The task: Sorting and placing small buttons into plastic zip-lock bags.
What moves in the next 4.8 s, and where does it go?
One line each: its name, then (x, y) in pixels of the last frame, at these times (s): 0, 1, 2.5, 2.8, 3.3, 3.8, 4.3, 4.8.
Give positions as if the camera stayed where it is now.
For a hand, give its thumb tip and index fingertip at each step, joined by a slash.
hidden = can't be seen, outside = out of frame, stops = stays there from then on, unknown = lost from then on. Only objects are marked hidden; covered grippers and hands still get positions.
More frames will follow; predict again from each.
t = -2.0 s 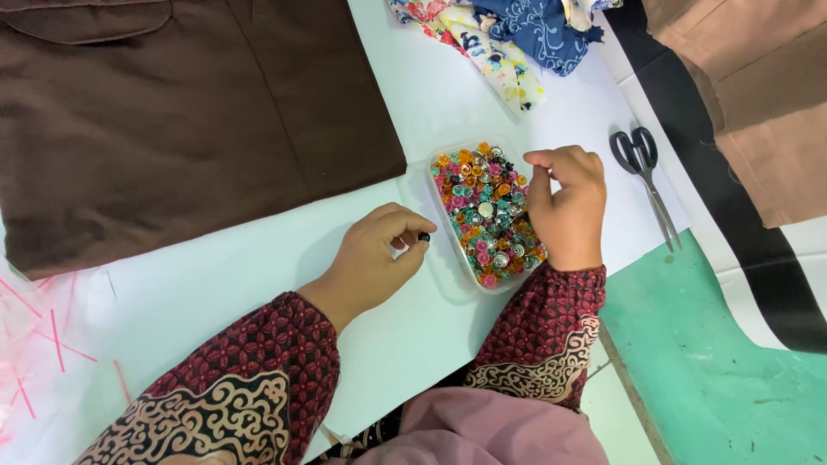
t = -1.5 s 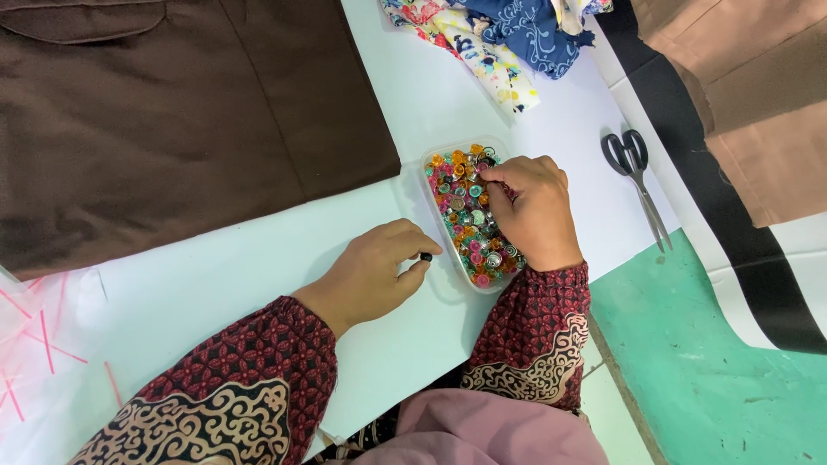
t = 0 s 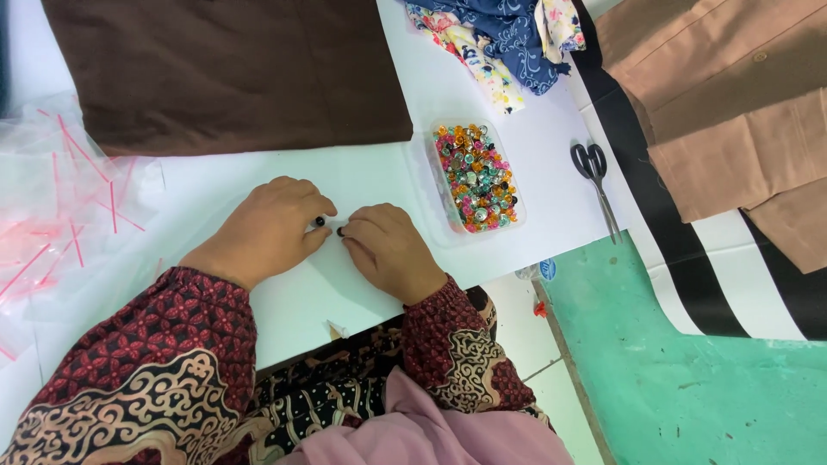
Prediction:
small black button: hidden hidden (318, 185) (303, 211) (306, 215) (309, 218) stops
small black button: hidden hidden (358, 208) (326, 198) (317, 222) (323, 217) (328, 212) (328, 212)
left hand: (323, 228)/(327, 215) (477, 197)/(480, 194) (316, 190)/(325, 180) (301, 211)/(298, 212) (306, 219)/(302, 216) (327, 211)/(332, 200) (431, 200)/(450, 201) (417, 190)/(445, 194)
right hand: (347, 235)/(346, 235) (508, 195)/(510, 186) (357, 204)/(356, 203) (318, 197)/(316, 196) (340, 232)/(323, 212) (428, 179)/(420, 169) (497, 168)/(486, 158) (465, 184)/(453, 173)

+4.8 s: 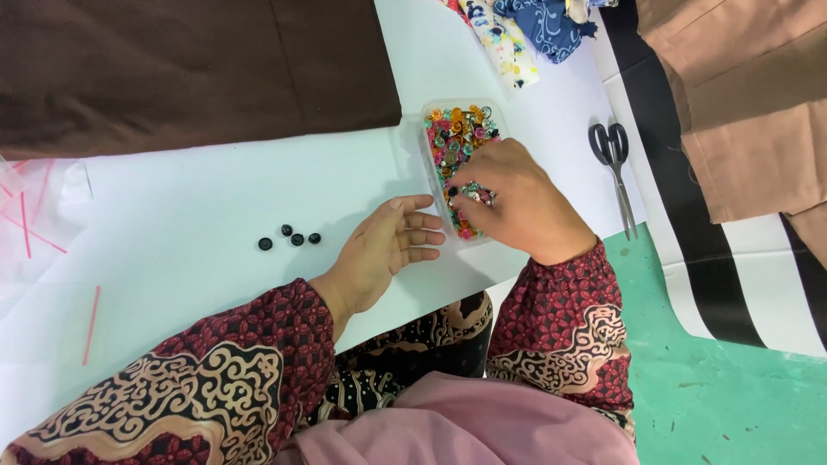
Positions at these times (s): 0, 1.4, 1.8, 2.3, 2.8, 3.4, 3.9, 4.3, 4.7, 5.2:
handful of black buttons: (452, 191) (404, 233) (404, 233) (405, 235) (407, 235) (407, 241) hidden hidden hidden hidden
left hand: (397, 204)/(434, 203) (394, 201)/(431, 207) (395, 200)/(432, 208) (397, 201)/(434, 207) (399, 202)/(435, 210) (401, 199)/(437, 213) (423, 222)/(434, 233) (427, 223)/(440, 229) (428, 222)/(438, 229) (423, 228)/(436, 228)
right hand: (459, 197)/(444, 183) (482, 190)/(466, 181) (528, 202)/(518, 185) (510, 194)/(499, 184) (512, 201)/(506, 193) (505, 161)/(489, 153) (504, 177)/(483, 168) (510, 199)/(490, 182) (456, 289)/(442, 301) (359, 370)/(350, 364)

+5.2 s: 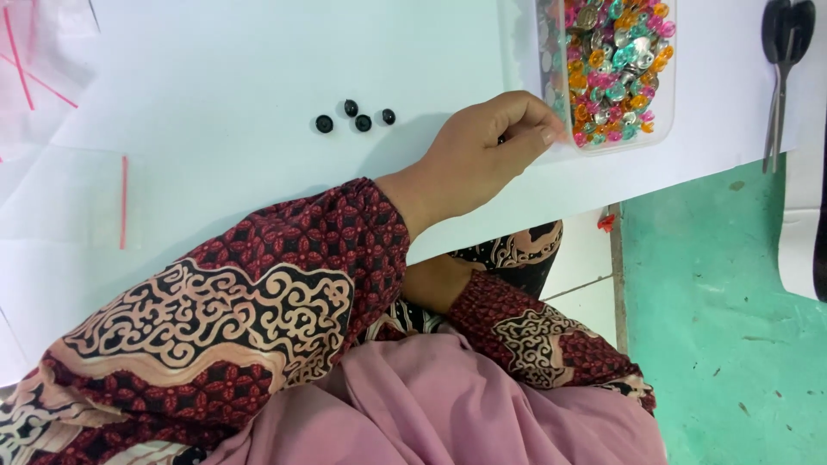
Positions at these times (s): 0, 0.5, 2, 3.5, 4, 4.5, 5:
handful of black buttons: hidden (500, 143) hidden (524, 83) (516, 65) (518, 56) (503, 42)
left hand: (539, 132)/(554, 134) (537, 135)/(550, 142) (575, 60)/(598, 73) (525, 9)/(579, 25) outside/(574, 5) outside outside
right hand: (415, 285)/(406, 277) (426, 265)/(417, 257) outside (622, 26)/(616, 4) outside outside outside

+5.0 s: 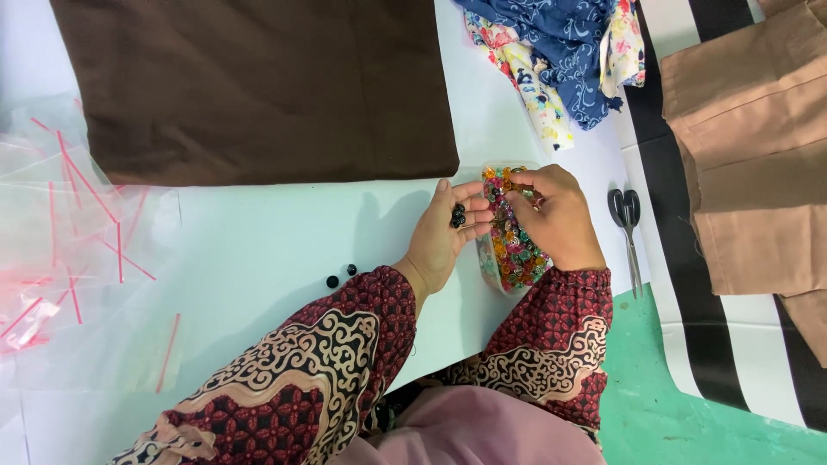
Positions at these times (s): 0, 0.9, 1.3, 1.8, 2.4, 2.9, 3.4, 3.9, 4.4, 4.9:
right hand: (513, 192)/(510, 178) (510, 190)/(508, 179) (520, 185)/(519, 178) (522, 188)/(510, 178) (507, 194)/(500, 188) (511, 193)/(506, 184) (499, 216)/(500, 201) (530, 191)/(529, 183) (536, 188)/(529, 180) (538, 219)/(532, 208)

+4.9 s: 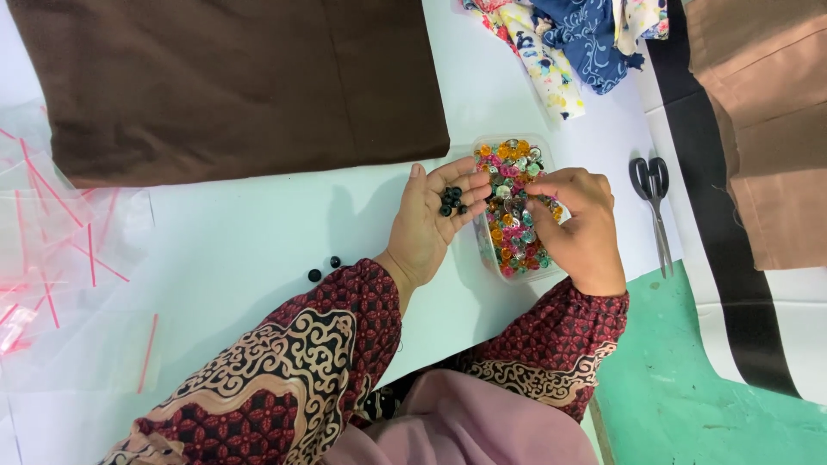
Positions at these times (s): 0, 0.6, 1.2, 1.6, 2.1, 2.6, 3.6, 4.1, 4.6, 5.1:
handful of black buttons: (452, 201) (450, 201) (450, 203) (451, 202) (465, 227) (455, 232) (456, 227) (460, 229) (456, 226) (386, 214)
left hand: (413, 165)/(472, 160) (413, 168)/(470, 160) (412, 168)/(470, 162) (417, 168)/(474, 165) (447, 198)/(479, 187) (436, 197)/(477, 189) (427, 190)/(477, 183) (427, 191)/(479, 186) (437, 196)/(480, 186) (419, 219)/(433, 180)
right hand: (533, 200)/(525, 188) (507, 206)/(500, 191) (507, 189)/(502, 185) (499, 197)/(500, 184) (482, 196)/(473, 187) (474, 218)/(466, 214) (480, 205)/(474, 206) (490, 207)/(479, 211) (531, 217)/(524, 210) (415, 232)/(409, 210)

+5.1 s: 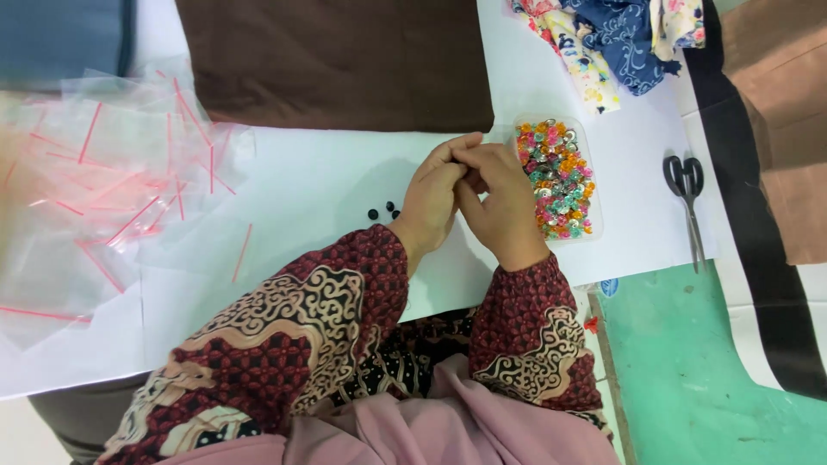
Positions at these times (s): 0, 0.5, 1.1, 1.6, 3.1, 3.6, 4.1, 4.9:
handful of black buttons: (438, 156) (368, 132) (376, 141) (400, 156) (396, 181) (347, 205) stops
left hand: (463, 170)/(478, 137) (373, 149)/(373, 107) (377, 168)/(386, 120) (383, 169)/(402, 122) (381, 208)/(383, 173) (296, 169)/(287, 127) (147, 172)/(136, 142) (173, 165)/(176, 145)
right hand: (461, 172)/(458, 149) (365, 147)/(356, 136) (389, 161)/(378, 161) (395, 180)/(387, 169) (396, 207)/(400, 187) (335, 172)/(333, 150) (199, 166)/(174, 155) (230, 238)/(230, 236)

